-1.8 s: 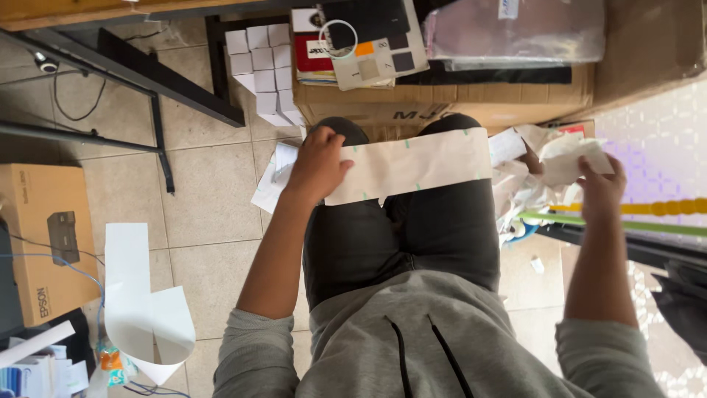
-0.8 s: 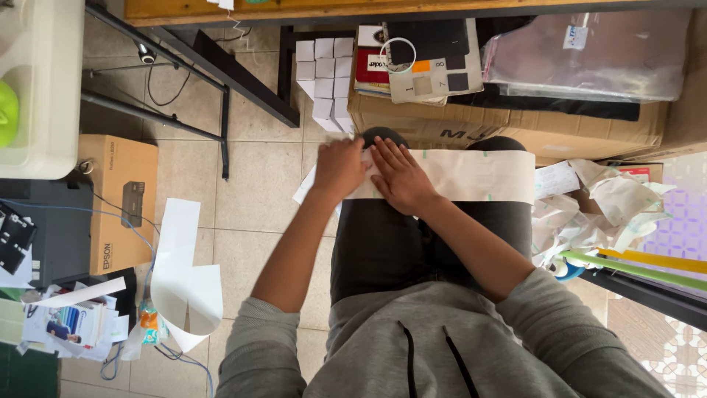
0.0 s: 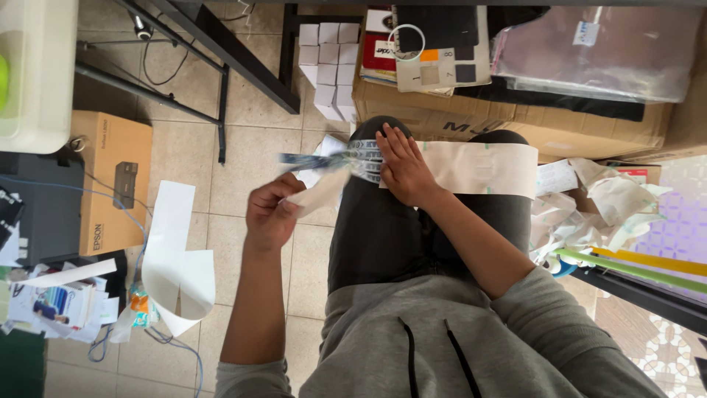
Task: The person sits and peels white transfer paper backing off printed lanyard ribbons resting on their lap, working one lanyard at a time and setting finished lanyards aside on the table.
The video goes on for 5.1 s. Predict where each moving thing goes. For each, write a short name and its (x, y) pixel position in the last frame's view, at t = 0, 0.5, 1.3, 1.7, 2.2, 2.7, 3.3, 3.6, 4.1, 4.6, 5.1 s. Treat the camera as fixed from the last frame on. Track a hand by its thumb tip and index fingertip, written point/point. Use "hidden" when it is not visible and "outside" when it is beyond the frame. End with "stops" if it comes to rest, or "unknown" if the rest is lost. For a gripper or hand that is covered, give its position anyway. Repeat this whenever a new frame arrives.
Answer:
long white transfer paper strip: (464, 168) (469, 167) (461, 169) (484, 172) (480, 170) (481, 172) (490, 170) (498, 170) (473, 179) (457, 180) (439, 182)
blue printed lanyard ribbons: (365, 161) (356, 163) (378, 153) (388, 149) (384, 153) (395, 161) (421, 189) (428, 196) (409, 183) (377, 177) (352, 173)
torn white paper piece: (318, 192) (552, 184) hidden hidden hidden hidden hidden hidden hidden hidden hidden
torn white paper piece: hidden hidden hidden (393, 177) (341, 170) (411, 185) (471, 210) (489, 222) (605, 248) (629, 209) hidden
left hand: (294, 203)/(297, 202) (426, 168)/(425, 145) (381, 148)/(385, 140) (397, 198)/(402, 193) (318, 154)/(315, 151) (389, 175)/(399, 140) (409, 189)/(422, 176) (416, 200)/(436, 183) (390, 186)/(405, 170) (365, 176)/(382, 156) (372, 178)/(368, 124)
right hand: (384, 163)/(381, 132) (542, 179)/(546, 190) (400, 146)/(403, 142) (415, 134)/(419, 134) (402, 143)/(405, 131) (417, 176)/(410, 169) (500, 211)/(491, 196) (516, 222)/(504, 210) (609, 242)/(607, 234) (607, 219)/(682, 212) (407, 150)/(414, 134)

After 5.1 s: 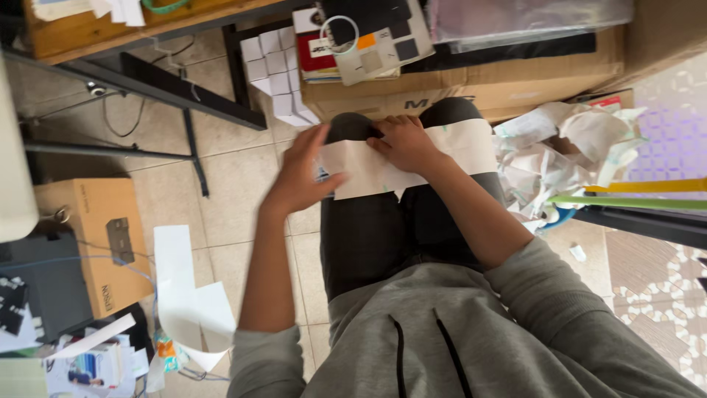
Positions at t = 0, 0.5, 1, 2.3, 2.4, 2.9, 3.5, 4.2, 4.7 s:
long white transfer paper strip: (411, 164) (439, 160) (450, 153) (443, 152) (427, 153) (445, 149) (459, 146) (450, 149) (462, 144)
blue printed lanyard ribbons: (324, 177) (334, 168) (344, 159) (330, 155) (327, 152) (346, 160) (336, 158) (381, 156) (352, 161)
torn white paper piece: hidden hidden (335, 208) (642, 150) hidden hidden hidden hidden hidden
torn white paper piece: hidden hidden hidden hidden hidden (396, 172) (400, 178) (585, 126) hidden
left hand: (342, 178)/(323, 126) (363, 154)/(361, 155) (326, 211)/(315, 209) (403, 147)/(402, 130) (401, 144)/(400, 134) (393, 187)/(394, 183) (382, 161)/(377, 156) (376, 131)/(374, 131) (301, 130)/(305, 129)
right hand: (372, 140)/(374, 123) (370, 139)/(373, 148) (367, 137)/(375, 138) (485, 128)/(514, 105) (437, 138)/(443, 113) (419, 118)/(417, 120) (410, 172)/(405, 147) (570, 122)/(631, 86) (388, 144)/(386, 136)

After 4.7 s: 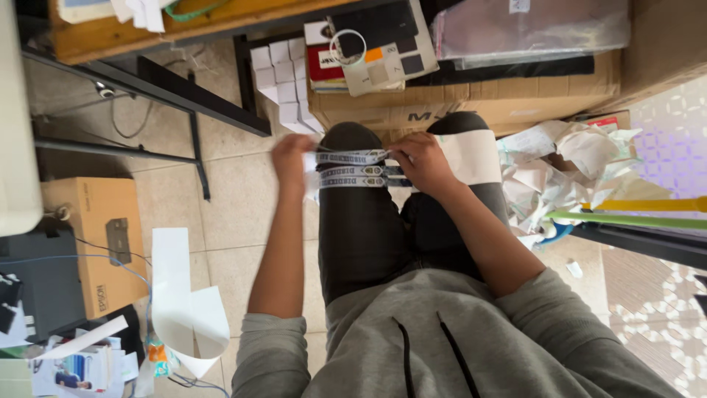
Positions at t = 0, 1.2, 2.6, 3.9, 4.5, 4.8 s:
long white transfer paper strip: (464, 157) (455, 163) (463, 175) (469, 174) (485, 154) (489, 155)
blue printed lanyard ribbons: (356, 169) (342, 170) (346, 166) (390, 164) (357, 167) (424, 163)
torn white paper piece: hidden hidden (433, 171) (192, 225) (426, 186) (637, 150)
left hand: (306, 137)/(310, 136) (431, 159)/(425, 133) (428, 178)/(424, 173) (166, 227)/(164, 223) (415, 167)/(414, 159) (413, 191)/(420, 126)
right hand: (391, 154)/(389, 147) (622, 163)/(613, 171) (456, 133)/(458, 114) (466, 130)/(466, 113) (446, 179)/(444, 156) (628, 142)/(633, 152)

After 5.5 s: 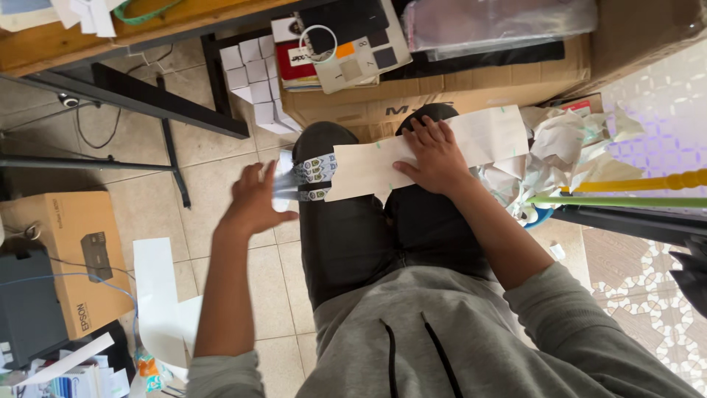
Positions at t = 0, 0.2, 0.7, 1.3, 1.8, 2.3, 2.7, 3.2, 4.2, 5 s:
long white transfer paper strip: (420, 158) (408, 157) (411, 153) (421, 158) (401, 162) (411, 155) (420, 156) (420, 156) (419, 151) (466, 158)
blue printed lanyard ribbons: (315, 177) (314, 174) (317, 172) (324, 175) (387, 141) (374, 143) (346, 152) (361, 154) (367, 160) (373, 157)
torn white paper piece: hidden hidden hidden hidden hidden hidden (330, 180) (340, 181) (365, 183) (444, 186)
left hand: (297, 210)/(276, 160) (377, 203)/(373, 160) (410, 152)/(403, 122) (398, 174)/(400, 167) (330, 137)/(335, 136) (355, 141)/(351, 139) (210, 161)/(215, 163) (340, 164)/(343, 157) (361, 156)/(359, 145) (435, 210)/(432, 207)
right hand: (397, 161)/(406, 124) (410, 156)/(414, 129) (416, 147)/(421, 118) (411, 127)/(421, 129) (417, 127)/(424, 126) (420, 124)/(426, 125) (416, 126)/(424, 125) (418, 125)/(426, 122) (427, 115)/(427, 117) (442, 116)/(444, 126)

